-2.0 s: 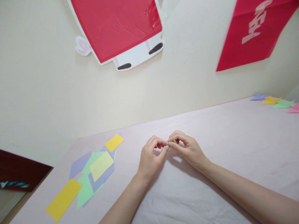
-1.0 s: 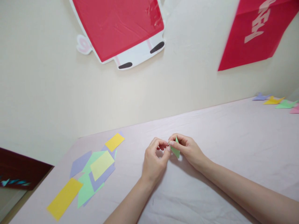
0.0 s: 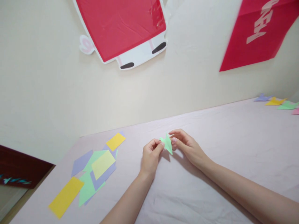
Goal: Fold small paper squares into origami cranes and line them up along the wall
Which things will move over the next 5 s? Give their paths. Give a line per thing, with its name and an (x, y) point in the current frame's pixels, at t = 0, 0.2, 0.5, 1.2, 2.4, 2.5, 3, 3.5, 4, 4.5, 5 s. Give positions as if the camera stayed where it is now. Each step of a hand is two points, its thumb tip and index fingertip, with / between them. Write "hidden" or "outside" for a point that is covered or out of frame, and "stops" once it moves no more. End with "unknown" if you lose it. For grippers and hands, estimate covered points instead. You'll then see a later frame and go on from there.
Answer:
left hand: (165, 143)/(163, 149) (163, 142)/(162, 149) (164, 142)/(163, 150) (169, 144)/(167, 149) (166, 144)/(161, 144) (167, 145)/(163, 145) (171, 146)/(170, 148) (174, 148)/(172, 154) (176, 150)/(172, 159) (174, 147)/(175, 156) (174, 149)/(173, 157)
right hand: (172, 139)/(170, 137) (172, 143)/(169, 143) (169, 144)/(169, 145) (170, 141)/(172, 135) (169, 142)/(172, 138) (168, 142)/(170, 140) (169, 143)/(174, 147) (171, 141)/(171, 145) (170, 142)/(171, 146) (171, 140)/(172, 146) (172, 138)/(169, 141)

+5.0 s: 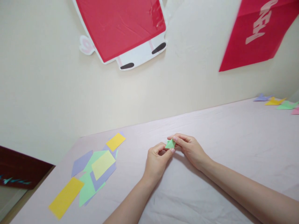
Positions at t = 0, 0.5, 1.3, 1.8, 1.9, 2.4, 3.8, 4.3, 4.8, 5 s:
light green origami crane: (171, 144) (167, 142) (167, 141) (167, 141) (166, 142) (168, 141) outside hidden hidden hidden
left hand: (174, 149)/(172, 157) (171, 147)/(173, 150) (169, 146)/(171, 149) (169, 146)/(172, 150) (168, 145)/(172, 149) (169, 146)/(171, 150) (173, 148)/(172, 148) (173, 148)/(174, 149) (163, 148)/(167, 144) (133, 140)/(134, 133)
right hand: (172, 138)/(169, 141) (171, 140)/(172, 142) (172, 142)/(172, 144) (171, 141)/(170, 148) (169, 143)/(169, 147) (170, 142)/(171, 145) outside unknown

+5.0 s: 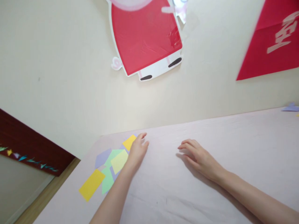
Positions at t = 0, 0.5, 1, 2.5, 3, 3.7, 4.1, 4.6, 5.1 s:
pale yellow paper square: (120, 161) (121, 161) (122, 145) (187, 164) stops
left hand: (148, 142)/(148, 136) (118, 162)/(114, 157) (127, 145)/(129, 146) (186, 185)/(186, 169) (186, 185)/(189, 170) (186, 184)/(189, 170) (187, 182)/(190, 170) stops
right hand: (186, 152)/(181, 150) (191, 149)/(186, 146) (192, 146)/(187, 140) (191, 158)/(190, 159) (191, 158)/(190, 162) (191, 157)/(190, 161) (191, 158)/(190, 162) (193, 159)/(192, 164) (192, 161)/(191, 163)

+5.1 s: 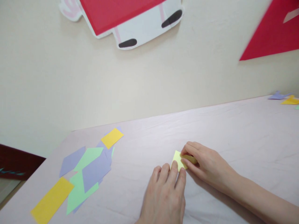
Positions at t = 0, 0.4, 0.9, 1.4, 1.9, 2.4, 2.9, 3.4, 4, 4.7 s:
pale yellow paper square: (180, 161) (182, 160) (183, 161) (183, 160) (182, 162) (182, 167) (189, 169) (184, 162) (182, 158) (181, 158)
left hand: (178, 184)/(184, 169) (180, 184)/(183, 169) (181, 185)/(183, 173) (182, 185)/(188, 168) (169, 185)/(173, 179) (167, 188)/(176, 167) (194, 192)/(185, 159) (184, 184)/(181, 168) (176, 184)/(182, 170) (174, 181)/(182, 164)
right hand: (186, 158)/(185, 160) (186, 163)/(184, 159) (202, 164)/(188, 157) (192, 159)/(188, 157) (192, 162)/(186, 158) (194, 168)/(186, 162) (190, 155)/(188, 163) (194, 164)/(190, 171) (187, 155)/(183, 155) (185, 151)/(185, 151)

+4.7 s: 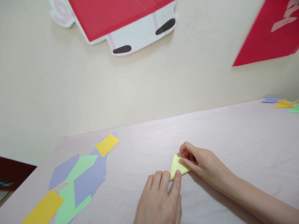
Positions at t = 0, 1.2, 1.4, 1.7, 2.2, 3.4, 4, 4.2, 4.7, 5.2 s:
pale yellow paper square: (178, 166) (179, 166) (180, 164) (182, 164) (183, 166) (181, 167) (181, 174) (185, 174) (179, 164) (180, 164)
left hand: (171, 191)/(179, 173) (177, 191)/(183, 174) (179, 192)/(184, 174) (178, 193)/(185, 176) (176, 193)/(184, 179) (172, 195)/(171, 184) (174, 191)/(174, 157) (181, 198)/(179, 165) (179, 198)/(173, 165) (191, 209)/(183, 173)
right hand: (182, 158)/(182, 158) (183, 158)/(179, 161) (184, 163)/(179, 162) (187, 169)/(179, 162) (198, 168)/(181, 161) (191, 166)/(182, 159) (192, 170)/(186, 168) (194, 164)/(193, 173) (188, 166)/(191, 174) (183, 160)/(180, 163)

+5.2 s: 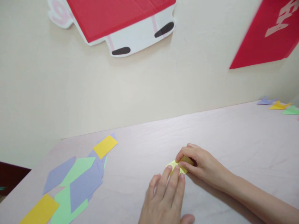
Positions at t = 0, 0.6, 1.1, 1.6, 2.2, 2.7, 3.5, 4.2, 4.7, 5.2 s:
pale yellow paper square: (179, 166) (177, 166) (178, 166) (179, 164) (180, 166) (181, 167) (179, 175) (186, 178) (187, 177) (181, 167)
left hand: (190, 212)/(182, 175) (194, 216)/(181, 177) (195, 213)/(181, 176) (199, 210)/(184, 176) (196, 211)/(184, 180) (181, 202)/(175, 187) (172, 194)/(171, 161) (187, 204)/(184, 176) (186, 198)/(181, 174) (179, 198)/(182, 172)
right hand: (182, 162)/(179, 165) (180, 160)/(179, 164) (179, 160)/(178, 163) (181, 167)/(178, 163) (194, 168)/(179, 161) (199, 163)/(181, 158) (190, 170)/(178, 163) (189, 157)/(185, 163) (197, 177)/(190, 178) (187, 161)/(184, 161)

